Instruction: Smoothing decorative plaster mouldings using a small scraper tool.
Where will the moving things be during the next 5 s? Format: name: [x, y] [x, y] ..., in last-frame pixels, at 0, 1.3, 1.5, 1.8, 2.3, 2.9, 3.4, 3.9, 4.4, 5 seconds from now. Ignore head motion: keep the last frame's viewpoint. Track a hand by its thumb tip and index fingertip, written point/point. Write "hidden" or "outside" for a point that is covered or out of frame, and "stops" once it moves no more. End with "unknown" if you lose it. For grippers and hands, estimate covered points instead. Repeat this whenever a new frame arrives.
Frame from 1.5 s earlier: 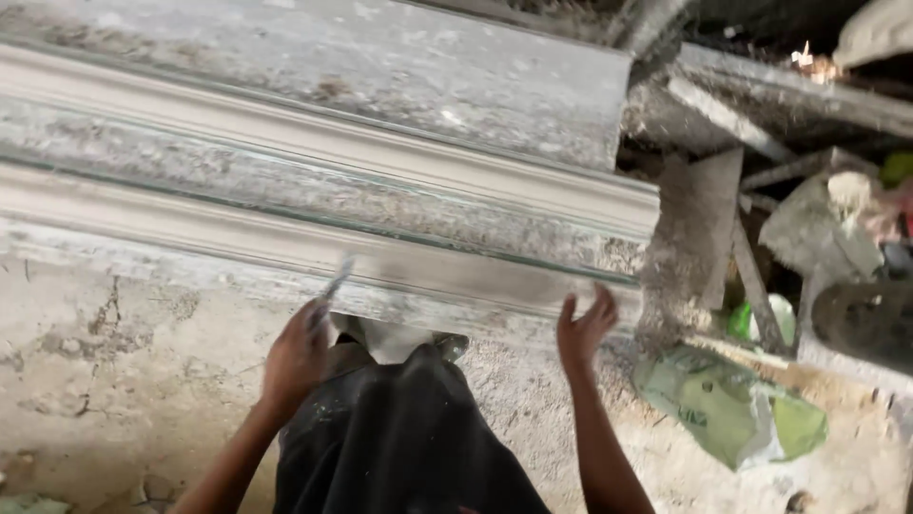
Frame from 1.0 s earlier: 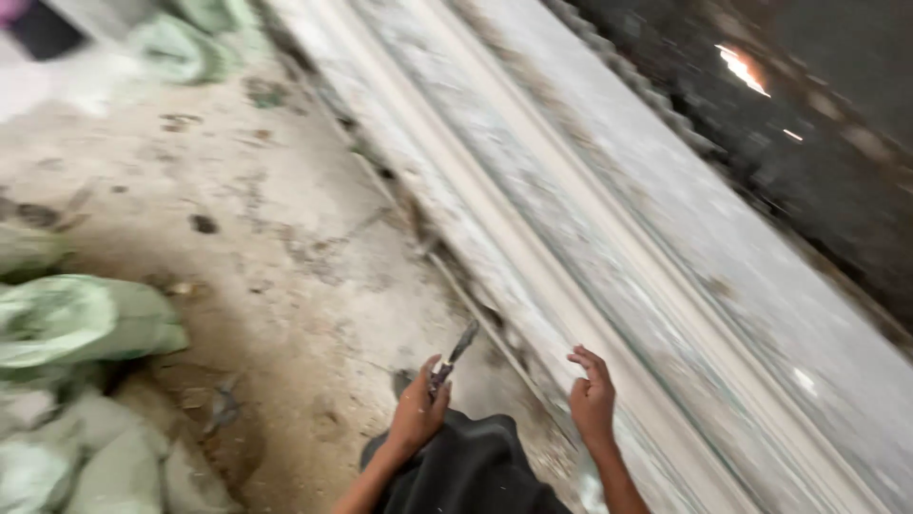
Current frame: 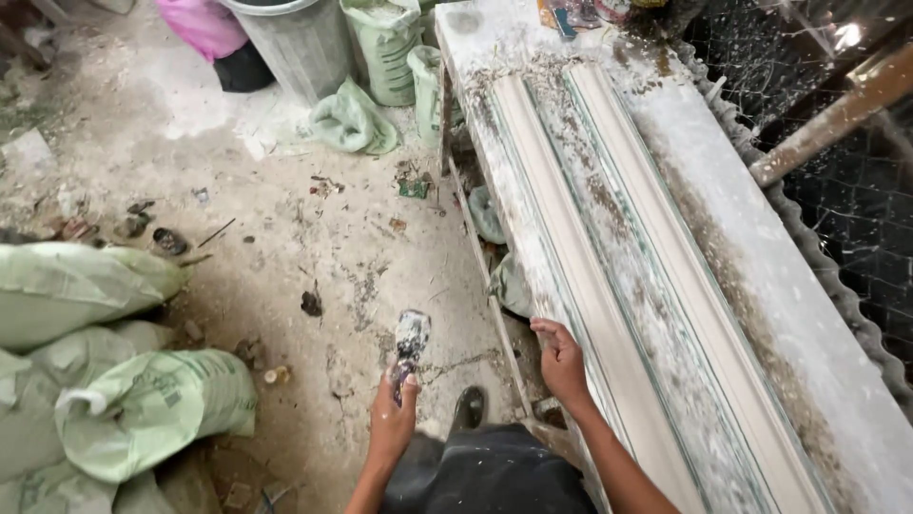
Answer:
small metal scraper with dark handle: [407, 354] [498, 105] [497, 101] [490, 97] [489, 76] [481, 85] [472, 37] [496, 55] [500, 73] [514, 98]
left hand: [408, 379]/[395, 360] [484, 91]/[490, 72] [479, 104]/[497, 90] [473, 106]/[486, 99] [473, 74]/[489, 54] [472, 79]/[471, 81] [464, 30]/[464, 32] [486, 43]/[499, 59] [490, 60]/[500, 76] [502, 81]/[512, 94]
right hand: [551, 349]/[534, 328] [491, 114]/[504, 105] [493, 109]/[503, 102] [486, 104]/[497, 96] [484, 82]/[497, 74] [516, 176]/[516, 167] [521, 202]/[539, 210] [522, 214]/[539, 259] [522, 213]/[538, 254] [526, 209]/[543, 249]

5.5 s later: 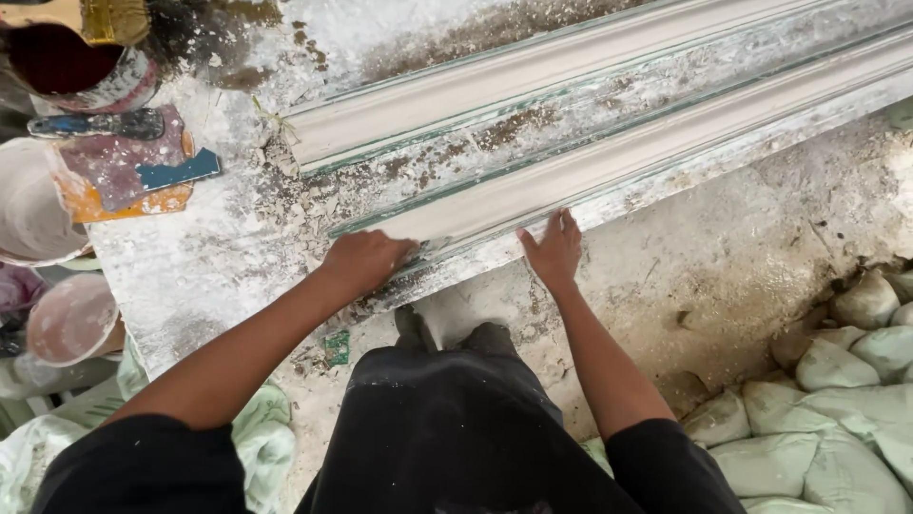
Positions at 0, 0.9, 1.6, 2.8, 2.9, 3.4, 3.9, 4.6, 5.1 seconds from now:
small metal scraper with dark handle: [417, 250] [402, 259] [460, 241] [561, 197] [556, 197] [631, 170] [608, 176] [753, 123] [705, 142]
left hand: [404, 261]/[413, 250] [391, 276]/[399, 258] [456, 260]/[464, 251] [545, 196]/[539, 198] [553, 195]/[552, 191] [618, 179]/[617, 176] [604, 185]/[605, 173] [743, 124]/[733, 127] [704, 146]/[696, 135]
right hand: [517, 233]/[562, 209] [516, 234]/[559, 209] [518, 234]/[558, 211] [524, 235]/[558, 218] [533, 236]/[560, 218] [670, 194]/[690, 179] [669, 175]/[698, 157] [697, 182]/[696, 167] [783, 168]/[773, 186]

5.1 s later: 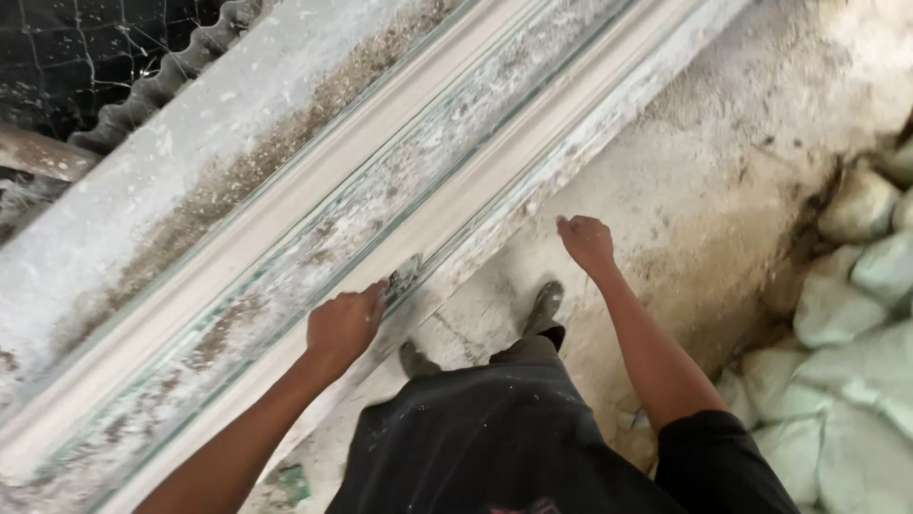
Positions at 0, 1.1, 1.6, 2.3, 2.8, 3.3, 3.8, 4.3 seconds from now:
small metal scraper with dark handle: [395, 284] [469, 221] [608, 105] [684, 43] [685, 15] [693, 9] [671, 19] outside
left hand: [386, 297]/[388, 276] [446, 245]/[460, 213] [592, 129]/[589, 121] [660, 59]/[657, 58] [679, 12]/[663, 45] [673, 32]/[678, 9] [663, 40]/[658, 22] outside
right hand: [559, 220]/[565, 236] [571, 158]/[591, 123] [585, 158]/[603, 128] [710, 38]/[723, 10] [694, 36]/[714, 1] [705, 30]/outside [727, 18]/outside outside

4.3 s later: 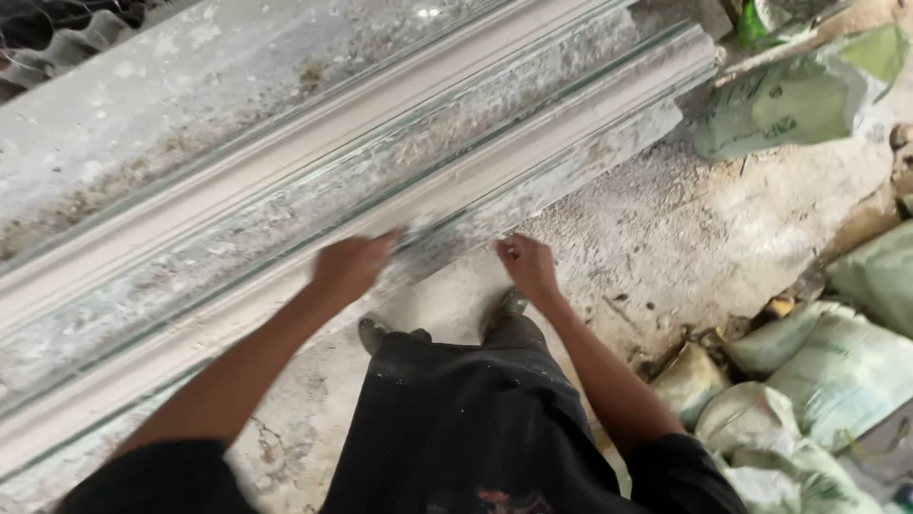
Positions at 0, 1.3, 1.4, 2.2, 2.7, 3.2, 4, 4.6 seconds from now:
small metal scraper with dark handle: [407, 234] [516, 181] [558, 145] [557, 168] [561, 147] [570, 146] [573, 135] [591, 129]
left hand: [383, 253]/[399, 228] [502, 197]/[515, 170] [526, 175]/[539, 144] [551, 192]/[548, 171] [536, 176]/[548, 147] [542, 175]/[557, 146] [560, 149]/[564, 133] [570, 150]/[582, 131]
right hand: [497, 248]/[503, 247] [577, 187]/[586, 162] [578, 185]/[586, 160] [640, 151]/[655, 117] [624, 144]/[659, 113] stops

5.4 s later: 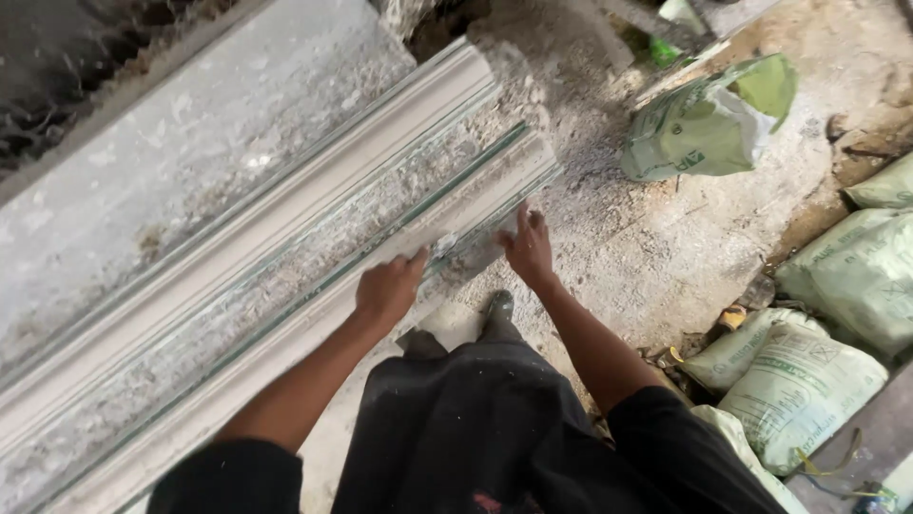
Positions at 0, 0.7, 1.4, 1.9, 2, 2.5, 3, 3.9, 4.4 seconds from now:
small metal scraper with dark handle: [432, 253] [434, 254] [468, 224] [486, 222] [504, 216] [473, 167] [456, 174] [428, 232] outside
left hand: [414, 279]/[426, 250] [419, 281]/[423, 256] [449, 251]/[467, 212] [452, 247]/[470, 218] [482, 239]/[489, 211] [456, 198]/[445, 178] [442, 202]/[428, 186] [424, 260]/[410, 253] outside
right hand: [500, 238]/[529, 198] [506, 214]/[520, 192] [508, 213]/[516, 193] [504, 220]/[510, 201] [506, 220]/[509, 202] [585, 158]/[561, 157] [568, 134]/[538, 143] [586, 183]/[579, 189] [344, 389]/[366, 382]

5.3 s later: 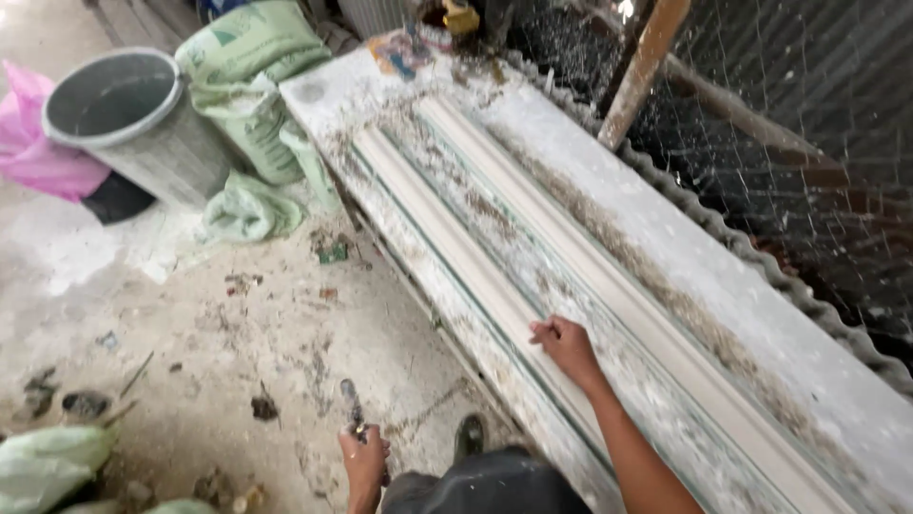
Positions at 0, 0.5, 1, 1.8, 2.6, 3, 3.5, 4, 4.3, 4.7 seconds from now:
small metal scraper with dark handle: [355, 417] [460, 241] [469, 134] [464, 113] [490, 124] [491, 130] [448, 92] [456, 89] [486, 124] [473, 120]
left hand: [374, 427]/[361, 426] [458, 250]/[464, 269] [448, 121]/[448, 99] [444, 122]/[451, 118] [445, 110]/[441, 92] [442, 108]/[437, 96] [444, 98]/[452, 116] [448, 88]/[451, 93] [473, 118]/[473, 124] [461, 106]/[460, 115]
right hand: [534, 327]/[534, 325] [455, 268]/[466, 231] [464, 145]/[478, 135] [459, 114]/[465, 117] [487, 117]/[497, 135] [491, 124]/[493, 141] [443, 103]/[445, 115] [536, 253]/[565, 260] stops

